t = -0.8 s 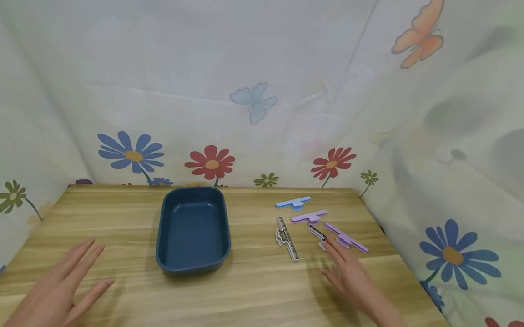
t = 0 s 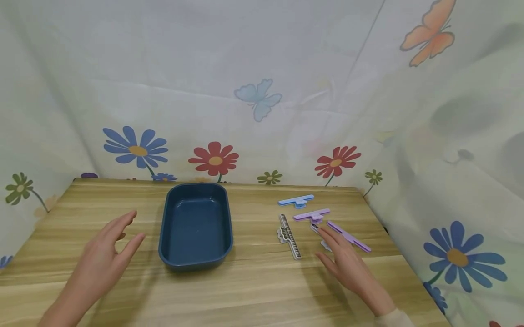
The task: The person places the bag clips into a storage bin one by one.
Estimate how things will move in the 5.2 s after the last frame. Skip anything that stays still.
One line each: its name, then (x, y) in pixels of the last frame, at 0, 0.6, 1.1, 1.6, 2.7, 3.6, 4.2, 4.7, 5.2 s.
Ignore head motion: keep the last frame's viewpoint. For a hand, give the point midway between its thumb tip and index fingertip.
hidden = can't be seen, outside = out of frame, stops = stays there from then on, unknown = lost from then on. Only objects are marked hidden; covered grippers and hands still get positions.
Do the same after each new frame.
black-and-gold bag clip with crown design: (288, 236) (288, 236) (288, 236) (288, 236) (287, 235) (286, 232) (278, 224) (264, 218) (244, 214)
left hand: (140, 220) (152, 213) (157, 212) (162, 214) stops
right hand: (311, 239) (299, 233) (287, 230) (280, 230) (275, 232) (275, 225) (267, 216) (253, 210) (235, 207)

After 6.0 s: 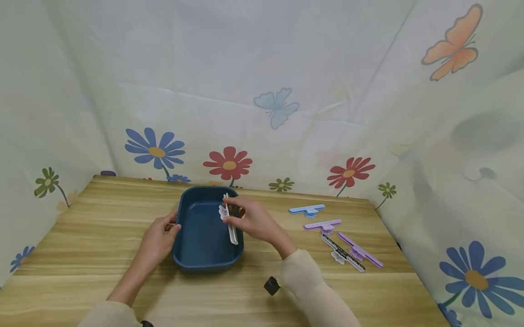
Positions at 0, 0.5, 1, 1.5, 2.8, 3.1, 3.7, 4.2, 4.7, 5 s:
black-and-gold bag clip with crown design: (228, 218) (213, 216) (203, 216) (197, 221) (198, 239) stops
right hand: (220, 210) (205, 207) (195, 207) (189, 212) (187, 222) (187, 215) (188, 200) (190, 187) (202, 185) (217, 185)

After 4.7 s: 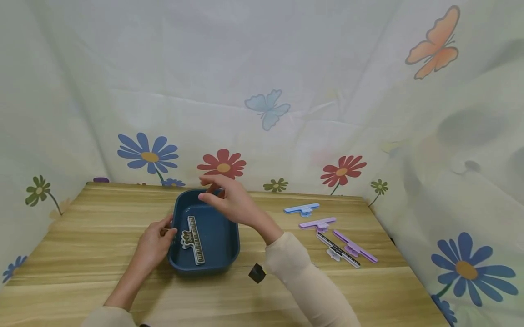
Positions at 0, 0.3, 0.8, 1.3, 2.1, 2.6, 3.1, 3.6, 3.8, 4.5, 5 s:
right hand: (197, 187) (211, 186) (232, 182) (257, 182) (300, 187) (323, 189) (345, 196) (352, 200) (351, 201) (345, 208) (338, 220)

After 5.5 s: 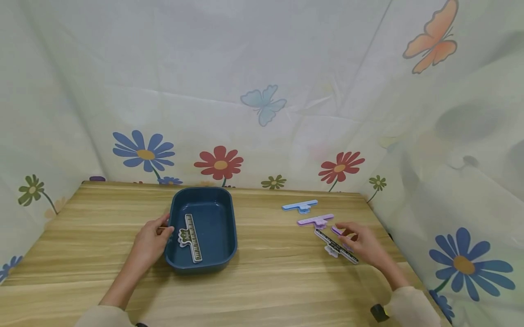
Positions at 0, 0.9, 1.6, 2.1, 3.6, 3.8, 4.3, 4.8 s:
black-and-white printed bag clip: (335, 247) (335, 247) (334, 248) (333, 248) (333, 250) (334, 250) (338, 247) (343, 238)
right hand: (330, 230) (322, 245) (325, 246) (324, 245) (325, 247) (325, 244) (328, 236) (335, 227)

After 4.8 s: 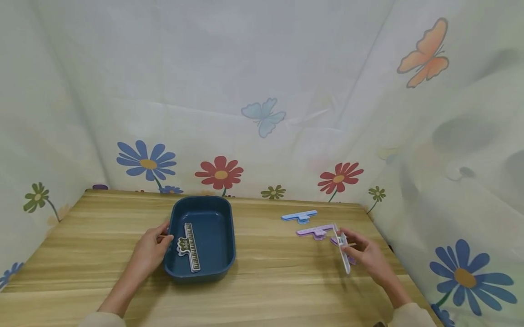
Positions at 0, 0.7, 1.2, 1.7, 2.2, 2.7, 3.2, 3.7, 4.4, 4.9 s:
black-and-white printed bag clip: (341, 247) (351, 227) (346, 226) (333, 223) (319, 220) (301, 218) (285, 216) (267, 216) (244, 217) (231, 217)
right hand: (334, 236) (343, 218) (338, 217) (325, 212) (311, 210) (294, 207) (278, 207) (261, 207) (237, 207) (226, 207)

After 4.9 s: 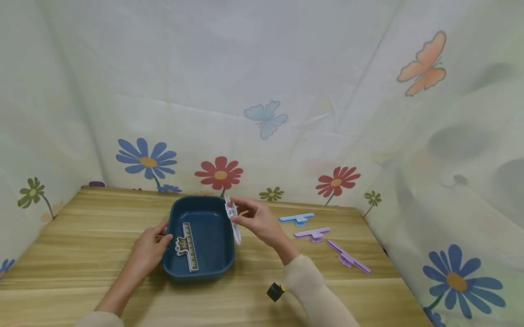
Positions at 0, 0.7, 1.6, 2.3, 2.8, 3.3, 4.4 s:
black-and-white printed bag clip: (232, 218) (214, 220) (203, 229) (199, 246) stops
right hand: (227, 207) (208, 210) (197, 220) (196, 229) (196, 227) (198, 220) (234, 207)

